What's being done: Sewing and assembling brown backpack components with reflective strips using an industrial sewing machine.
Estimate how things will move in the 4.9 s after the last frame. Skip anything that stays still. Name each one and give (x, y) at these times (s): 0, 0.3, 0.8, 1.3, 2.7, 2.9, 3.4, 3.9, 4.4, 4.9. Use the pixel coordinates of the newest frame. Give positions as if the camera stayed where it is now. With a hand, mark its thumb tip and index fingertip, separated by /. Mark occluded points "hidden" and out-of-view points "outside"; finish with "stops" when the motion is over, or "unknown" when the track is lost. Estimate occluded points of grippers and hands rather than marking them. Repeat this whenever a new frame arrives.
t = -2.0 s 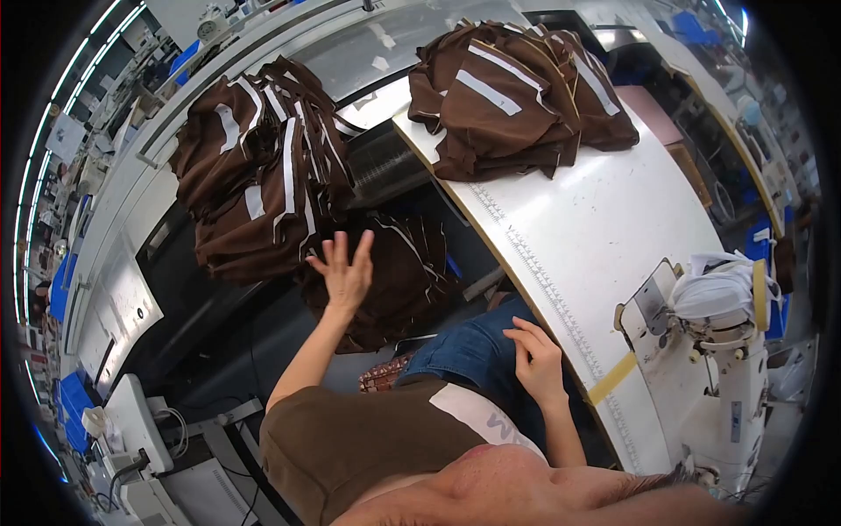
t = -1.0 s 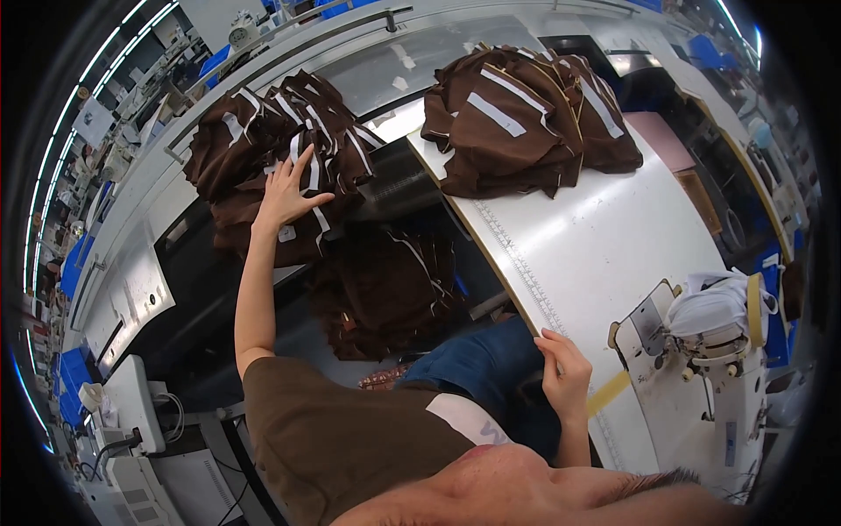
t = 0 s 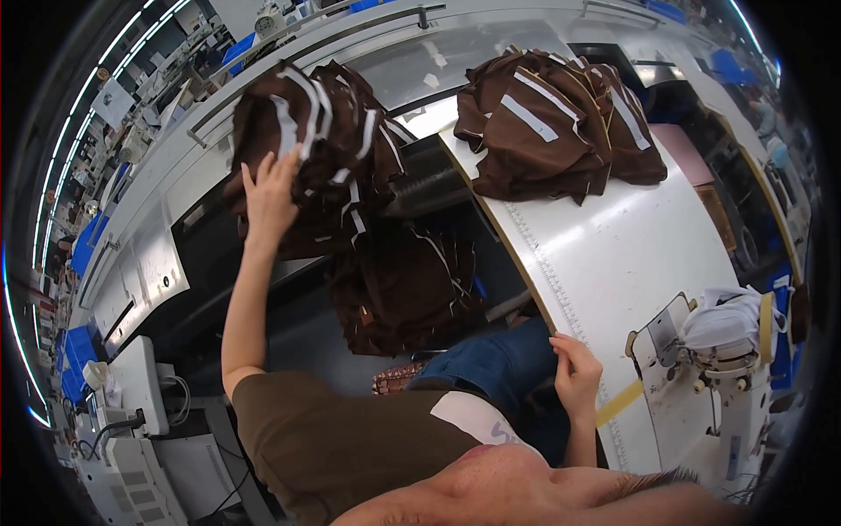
stack of brown fabric pouches with white strips: (289, 129) (299, 167) (294, 122) (321, 128) (319, 149) stops
brown zippered pouch with white strips: (530, 131) (530, 131) (530, 131) (530, 131) (594, 374) (595, 376) (609, 403) (600, 393) (621, 404) (616, 395)
left hand: (293, 190)/(296, 148) (326, 247)/(341, 232) (291, 132)/(306, 108) (338, 193)/(335, 126) (617, 295)/(615, 271) (612, 304)/(613, 284) (618, 344)/(647, 325) (620, 335)/(642, 299) (631, 332)/(657, 295) (647, 278)/(657, 251)
right hand: (565, 350)/(556, 341) (556, 352)/(547, 345) (554, 350)/(545, 341) (565, 344)/(557, 336) (632, 421)/(637, 419) (634, 416)/(640, 416) (632, 362)/(651, 346) (627, 336)/(630, 325) (633, 327)/(638, 322) (625, 349)/(630, 348)

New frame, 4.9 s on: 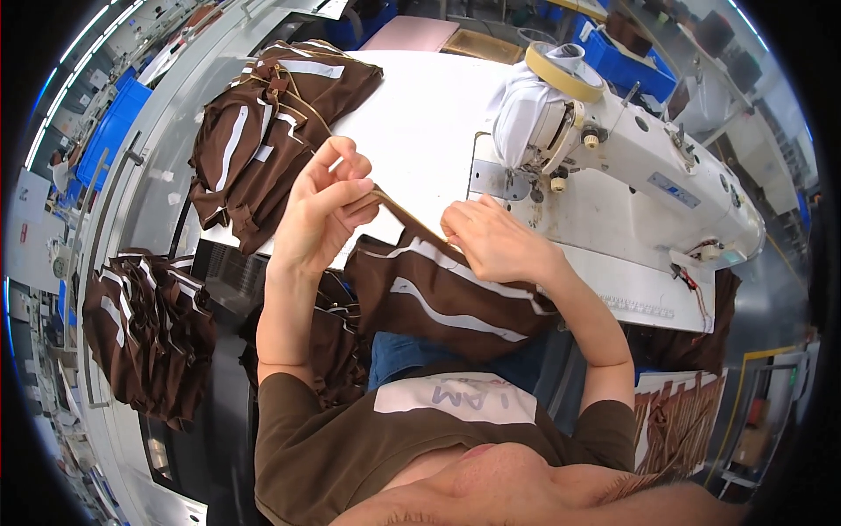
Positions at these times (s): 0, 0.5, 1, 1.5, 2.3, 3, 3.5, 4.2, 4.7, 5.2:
brown zippered pouch with white strips: (447, 300) (410, 289) (424, 287) (412, 303) (292, 373) (297, 359) stops
brown zippered pouch with white strips: (247, 160) (247, 160) (247, 160) (247, 160) (247, 160) (210, 112) (431, 259) (465, 281) (396, 289) (326, 289)
left hand: (370, 186)/(355, 158) (384, 131)/(380, 114) (404, 214)/(393, 177) (403, 240)/(367, 188) (303, 369)/(278, 362) (204, 76)/(199, 74) (384, 181)/(386, 173) (381, 144)/(394, 135) (389, 157)/(391, 136) (293, 94)/(313, 81)
right hand: (451, 237)/(454, 232) (410, 222)/(415, 212) (430, 215)/(425, 205) (432, 213)/(435, 214) (401, 237)/(392, 231) (432, 222)/(427, 217) (403, 180)/(394, 156) (450, 234)/(447, 199) (394, 191)/(407, 186) (316, 204)/(349, 171)

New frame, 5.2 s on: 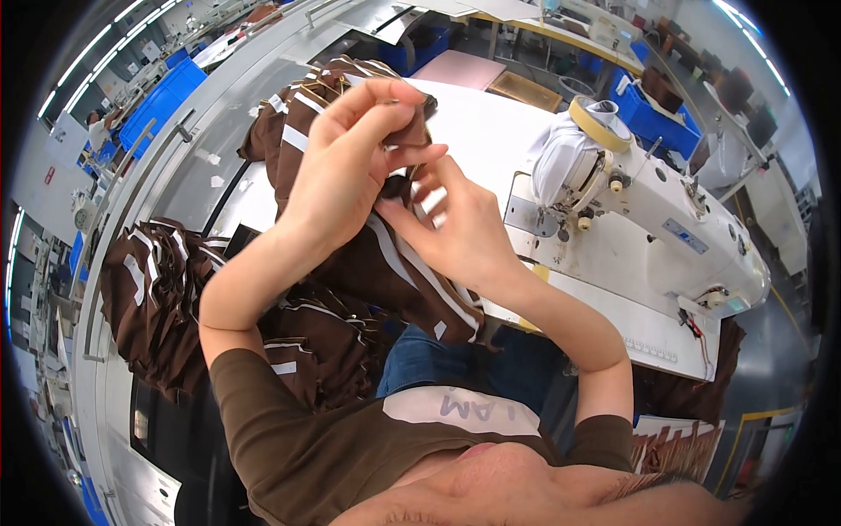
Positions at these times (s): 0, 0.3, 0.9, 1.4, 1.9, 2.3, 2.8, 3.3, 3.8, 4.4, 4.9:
brown zippered pouch with white strips: (394, 270) (374, 204) (431, 256) (429, 263) (315, 335) (307, 362) (329, 351) stops
brown zippered pouch with white strips: (289, 147) (289, 147) (289, 147) (289, 147) (289, 147) (289, 147) (294, 154) (488, 291) (552, 311) (536, 305) (541, 307)
left hand: (398, 104)/(415, 98) (386, 20)/(435, 4) (440, 198)/(413, 137) (441, 211)/(412, 158) (283, 315)/(269, 292) (333, 363)/(313, 345) (349, 151)/(342, 142) (422, 194)/(439, 180) (511, 290)/(507, 282) (472, 258)/(470, 240) (439, 239)/(446, 229)
right hand: (387, 202)/(418, 181) (363, 98)/(385, 92) (450, 182)/(450, 179) (463, 198)/(463, 194) (454, 242)/(442, 234) (463, 249)/(457, 244) (444, 244)/(440, 245) (546, 272)/(543, 255) (629, 266)/(626, 260) (616, 254)/(622, 243) (472, 270)/(478, 268)

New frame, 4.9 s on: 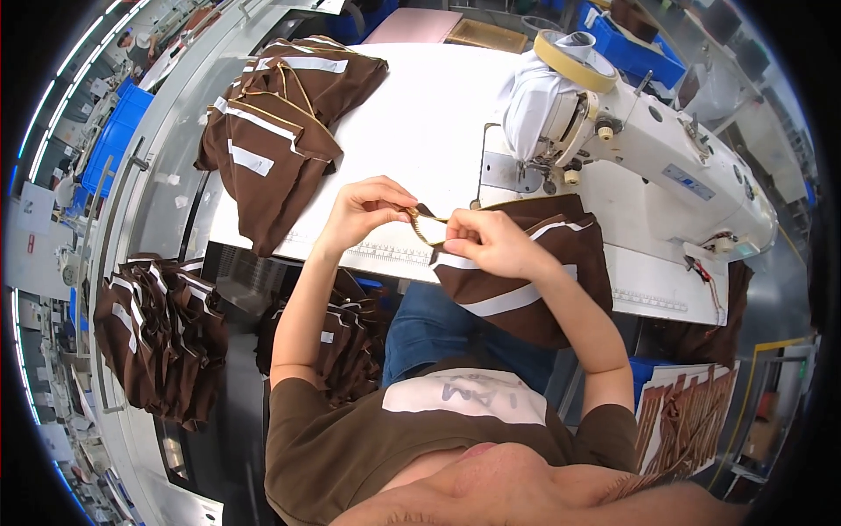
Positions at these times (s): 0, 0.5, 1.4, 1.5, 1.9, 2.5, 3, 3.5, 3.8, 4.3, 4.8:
brown zippered pouch with white strips: (532, 276) (471, 283) (414, 254) (417, 256) (448, 262) (439, 261) (445, 268) (450, 278) (451, 280) (458, 282) (461, 282)
left hand: (407, 217)/(413, 205) (403, 163)/(408, 144) (410, 39)/(410, 13) (392, 29)/(389, 7) (435, 168)/(381, 90) (421, 165)/(400, 115) (432, 179)/(413, 139) (437, 196)/(410, 162) (441, 198)/(416, 172) (440, 209)/(416, 190) (430, 220)/(433, 208)
right hand: (449, 245)/(455, 241) (421, 163)/(421, 166) (418, 153)/(426, 134) (430, 146)/(426, 128) (445, 151)/(435, 142) (455, 165)/(456, 159) (456, 180)/(455, 179) (470, 197)/(463, 187) (471, 200)/(466, 191) (472, 207)/(466, 196) (468, 208)/(486, 203)

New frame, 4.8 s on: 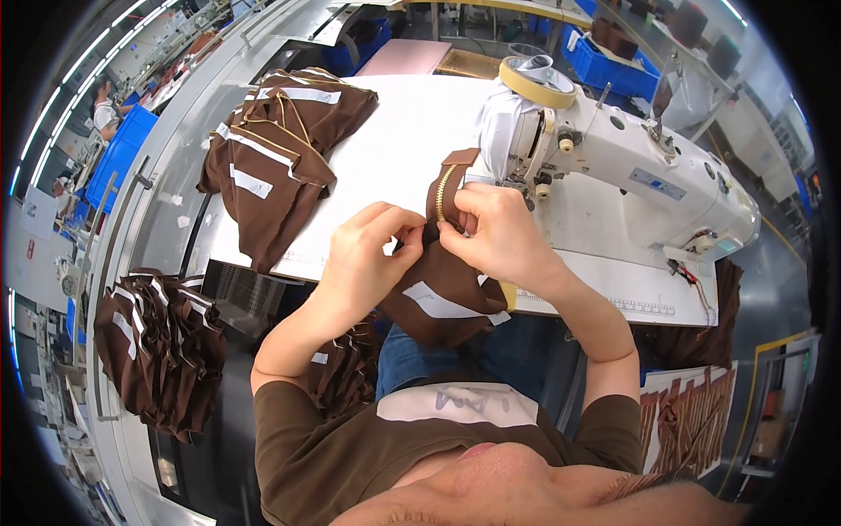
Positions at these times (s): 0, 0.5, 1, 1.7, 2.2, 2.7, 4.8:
brown zippered pouch with white strips: (444, 292) (448, 296) (448, 294) (452, 293) (451, 293) (451, 293) (311, 364)
brown zippered pouch with white strips: (263, 191) (263, 191) (263, 191) (263, 191) (263, 191) (263, 191) (365, 257)
left hand: (412, 233)/(413, 221) (423, 246)/(418, 232) (429, 234)/(424, 230) (430, 229)/(418, 231) (432, 227)/(419, 230) (434, 228)/(416, 225) (370, 230)/(355, 208)
right hand: (446, 222)/(462, 217) (446, 232)/(451, 230) (453, 240)/(450, 233) (460, 235)/(458, 227) (461, 230)/(462, 225) (460, 234)/(457, 218) (465, 228)/(469, 210)

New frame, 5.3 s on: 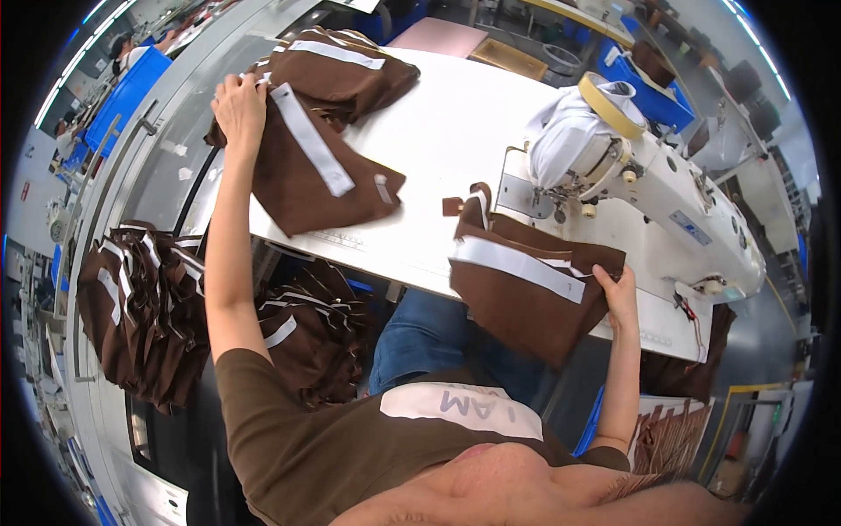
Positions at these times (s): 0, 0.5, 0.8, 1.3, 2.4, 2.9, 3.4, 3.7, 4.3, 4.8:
brown zippered pouch with white strips: (313, 158) (314, 193) stops
brown zippered pouch with white strips: (528, 283) (556, 293) (527, 297) (494, 301) (464, 308) (470, 305) (473, 312) (474, 316) (477, 320) (474, 323)
left hand: (277, 82)/(265, 87) (480, 210)/(492, 200) (474, 193)/(482, 186) (424, 163)/(439, 157) (480, 141)/(464, 94) (457, 218)/(456, 162) (463, 227)/(468, 180) (464, 232)/(466, 186) (463, 247)/(462, 198) (462, 248)/(455, 211)
right hand: (595, 265)/(595, 254) (531, 218)/(524, 207) (497, 210)/(496, 200) (474, 230)/(484, 223) (482, 216)/(481, 211) (483, 222)/(481, 215) (492, 226)/(490, 230) (496, 238)/(498, 233) (492, 257)/(489, 243) (494, 254)/(497, 251)

